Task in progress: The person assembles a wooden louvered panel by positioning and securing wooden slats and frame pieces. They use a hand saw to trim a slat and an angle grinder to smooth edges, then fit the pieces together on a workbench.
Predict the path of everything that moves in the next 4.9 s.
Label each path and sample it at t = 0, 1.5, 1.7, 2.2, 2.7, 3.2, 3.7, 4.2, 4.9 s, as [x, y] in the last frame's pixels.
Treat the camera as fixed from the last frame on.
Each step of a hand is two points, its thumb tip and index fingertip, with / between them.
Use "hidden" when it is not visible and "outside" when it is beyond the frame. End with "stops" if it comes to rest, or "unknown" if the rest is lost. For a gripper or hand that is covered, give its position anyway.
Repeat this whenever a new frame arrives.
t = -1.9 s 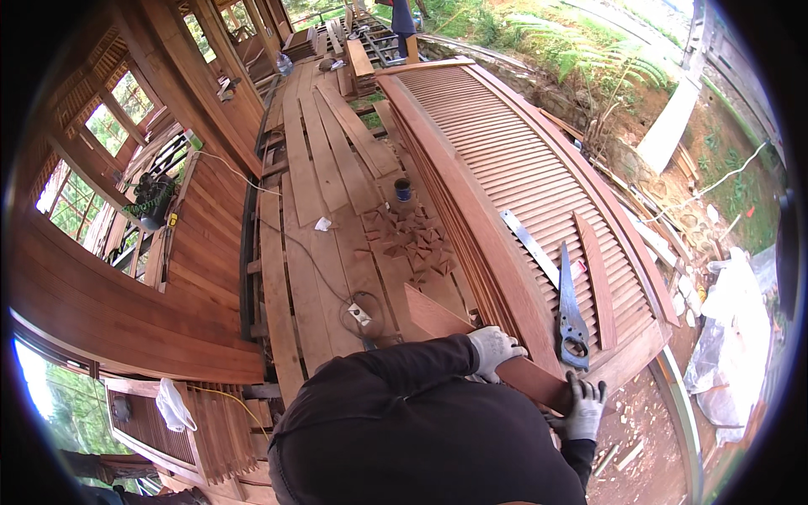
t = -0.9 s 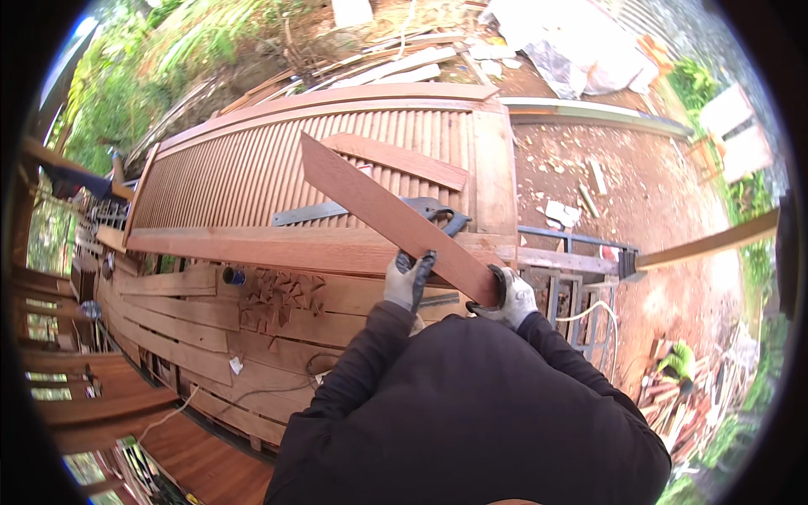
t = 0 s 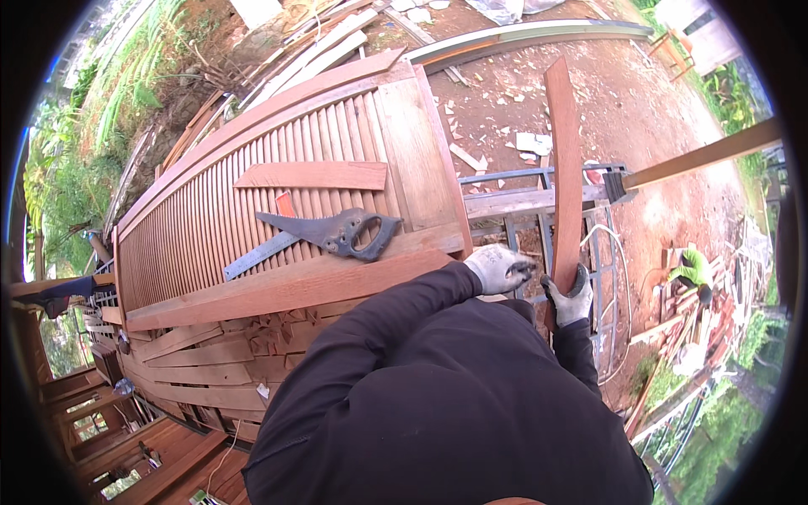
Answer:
long mitered wooden board: [567, 189] [584, 201] [564, 177] [449, 128] [428, 139] [429, 144] [432, 147] [429, 143] [428, 140]
left hand: [518, 275]/[523, 260] [400, 90]/[377, 83] [372, 115]/[343, 101] [367, 267]/[344, 247] [358, 268]/[332, 249] stops
right hand: [544, 284]/[576, 265] [567, 302]/[594, 284] [555, 274]/[582, 255] [453, 207]/[485, 186] [432, 209]/[469, 176] [430, 203]/[467, 167] stops

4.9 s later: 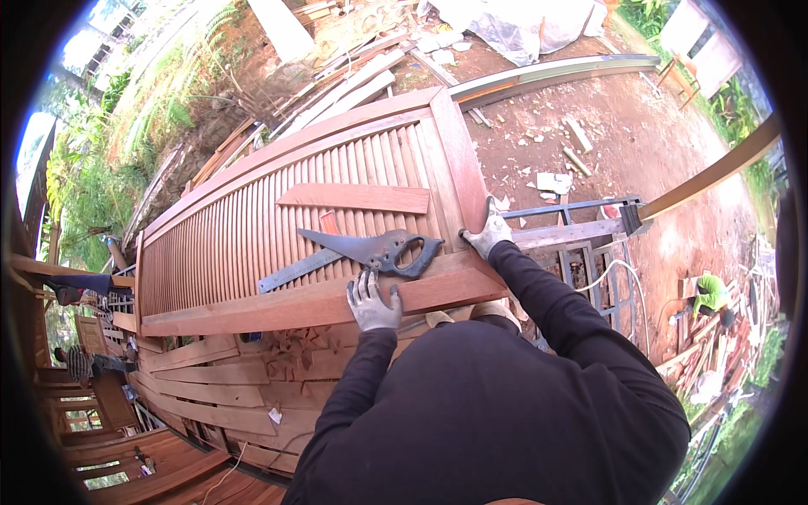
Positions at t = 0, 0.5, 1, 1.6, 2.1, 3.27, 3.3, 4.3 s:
long mitered wooden board: [463, 170] [467, 172] [466, 173] [466, 175] [471, 188] [453, 191] stops
left hand: [394, 289]/[370, 272] [393, 291]/[370, 273] [392, 290]/[370, 273] [391, 291]/[371, 273] [436, 227]/[419, 199] [461, 184]/[429, 152] [462, 184]/[430, 151] [466, 179]/[432, 149]
right hand: [461, 232]/[495, 198] [461, 232]/[493, 199] [461, 234]/[495, 196] [464, 236]/[495, 201] [502, 286]/[496, 276] [526, 317]/[526, 323] [527, 315]/[527, 321] [535, 355]/[534, 360]

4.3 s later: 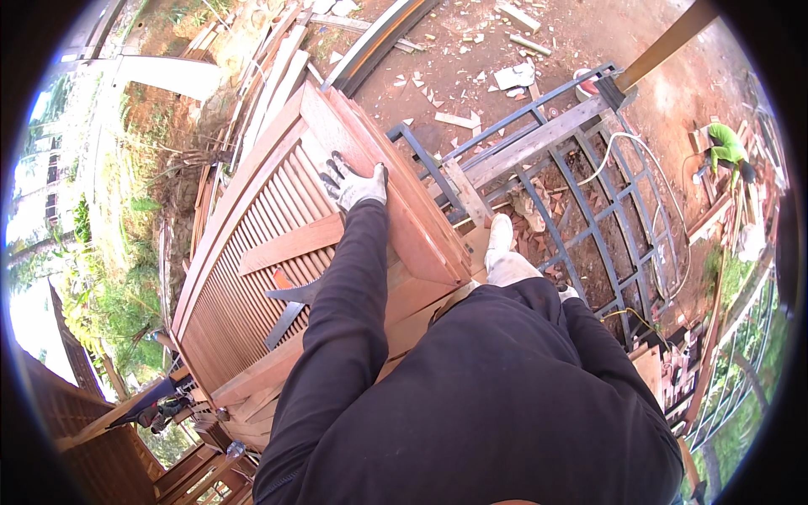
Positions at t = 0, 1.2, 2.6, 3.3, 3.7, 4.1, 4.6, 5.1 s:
long mitered wooden board: [376, 189] [391, 176] [383, 171] [378, 173] [379, 177] [385, 177] [383, 173] [389, 178]
left hand: [381, 165]/[331, 154] [402, 308]/[420, 299] [408, 291]/[418, 291] [406, 293]/[418, 291] [405, 295]/[414, 288] [403, 293]/[410, 287] [399, 296]/[407, 288] [408, 303]/[413, 299]
right hand: [550, 287]/[552, 291] [488, 214]/[485, 215] [403, 241]/[416, 179] [406, 241]/[416, 181] [405, 239]/[416, 180] [438, 230]/[444, 211] [423, 193]/[425, 193] [547, 183]/[547, 186]

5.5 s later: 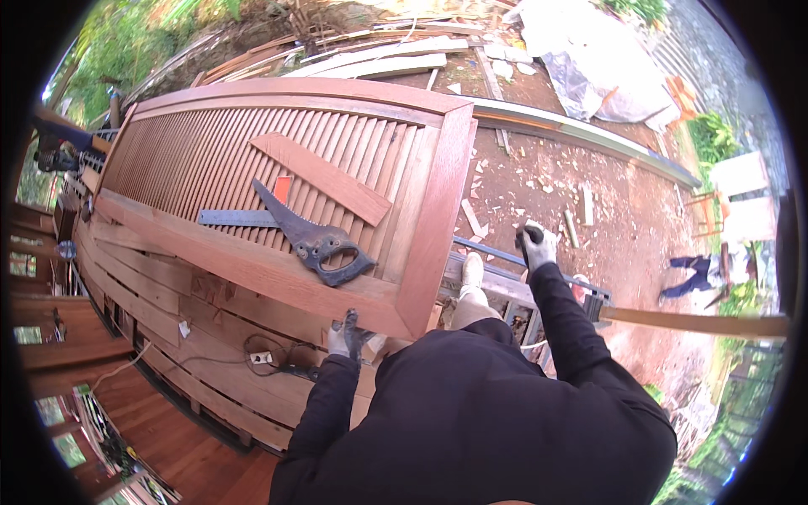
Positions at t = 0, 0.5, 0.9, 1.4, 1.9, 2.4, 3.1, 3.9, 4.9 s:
hand saw with black handle: [313, 240] [313, 240] [313, 240] [313, 240] [318, 241] [331, 325] [343, 253] [351, 245] [351, 245]
try square with orange handle: [244, 218] [244, 218] [244, 218] [244, 218] [244, 218] [244, 218] [319, 163] [582, 132] [500, 137]
left hand: [354, 311]/[352, 308] [328, 325]/[329, 331] [319, 324]/[319, 339] [324, 311]/[312, 327] [300, 236]/[291, 245] [331, 334]/[330, 331] [330, 263]/[328, 261] [532, 176]/[534, 162] [455, 236]/[441, 222]
right hand: [521, 233]/[521, 232] [423, 102]/[428, 102] [419, 105]/[425, 103] [429, 102]/[433, 93] [434, 186]/[425, 172] [304, 201]/[274, 191] [372, 158]/[356, 145] [582, 106]/[573, 90] [487, 121]/[478, 111]

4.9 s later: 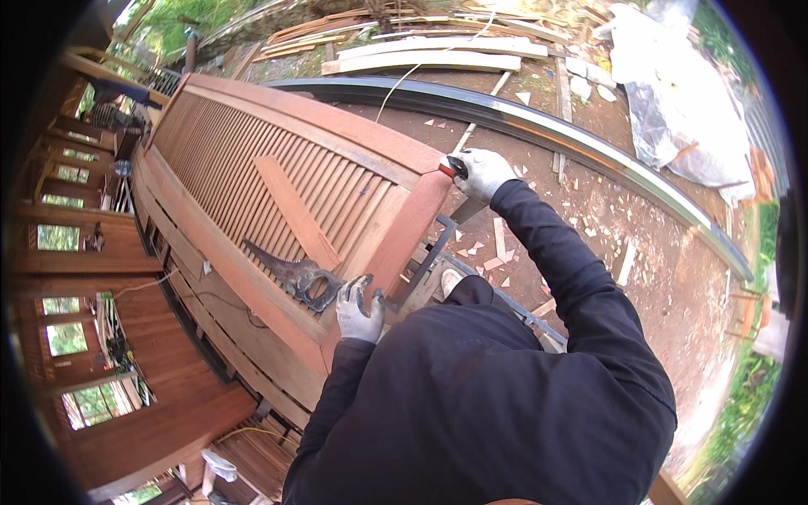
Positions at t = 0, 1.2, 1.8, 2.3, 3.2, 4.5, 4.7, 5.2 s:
try square with orange handle: [465, 202] [444, 189] [447, 189] [450, 207] [367, 331] [368, 344] [369, 342] [369, 353]
right hand: [457, 178]/[453, 162] [437, 168]/[435, 155] [432, 167]/[433, 158] [434, 163]/[437, 155] [328, 320]/[322, 315] [334, 324]/[328, 317] [335, 323]/[328, 318] [334, 335]/[329, 332]

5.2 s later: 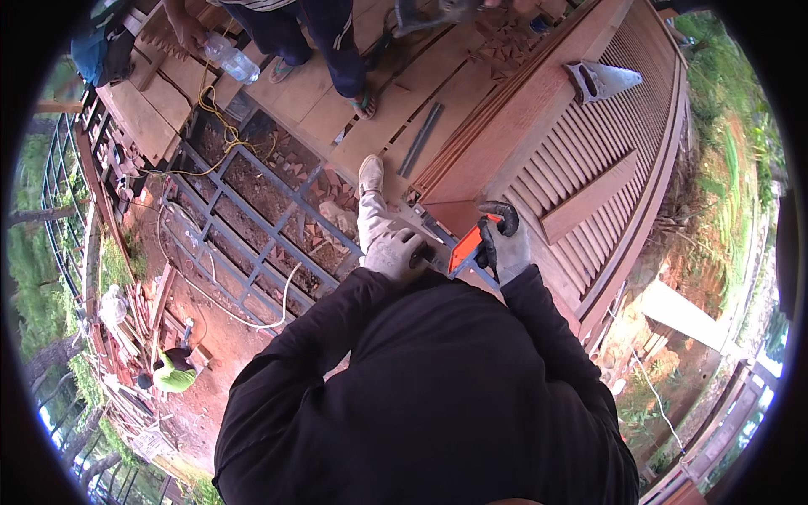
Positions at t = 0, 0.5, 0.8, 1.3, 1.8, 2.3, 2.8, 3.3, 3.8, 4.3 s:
long mitered wooden board: [492, 246] [492, 246] [492, 246] [484, 247] [473, 265] [445, 224] [431, 111] [415, 58] [514, 17] [488, 15]
try square with orange handle: [449, 256] [590, 212] [582, 222] [591, 223] stops
left hand: [422, 260]/[420, 242] [453, 243]/[457, 221] [490, 269]/[506, 251] [423, 223]/[434, 230] [407, 220]/[416, 221] [463, 224]/[469, 217] [450, 62]/[460, 67] [467, 9]/[464, 10] [534, 10]/outside [499, 3]/outside
right hand: [484, 221]/[483, 208] [605, 273]/[610, 259] [583, 268]/[593, 269] [514, 302]/[536, 270] [504, 312]/[528, 279] [500, 284]/[526, 240] [491, 156]/[506, 127] [439, 107]/[462, 91] [476, 145]/[487, 148] [475, 156]/[493, 155]

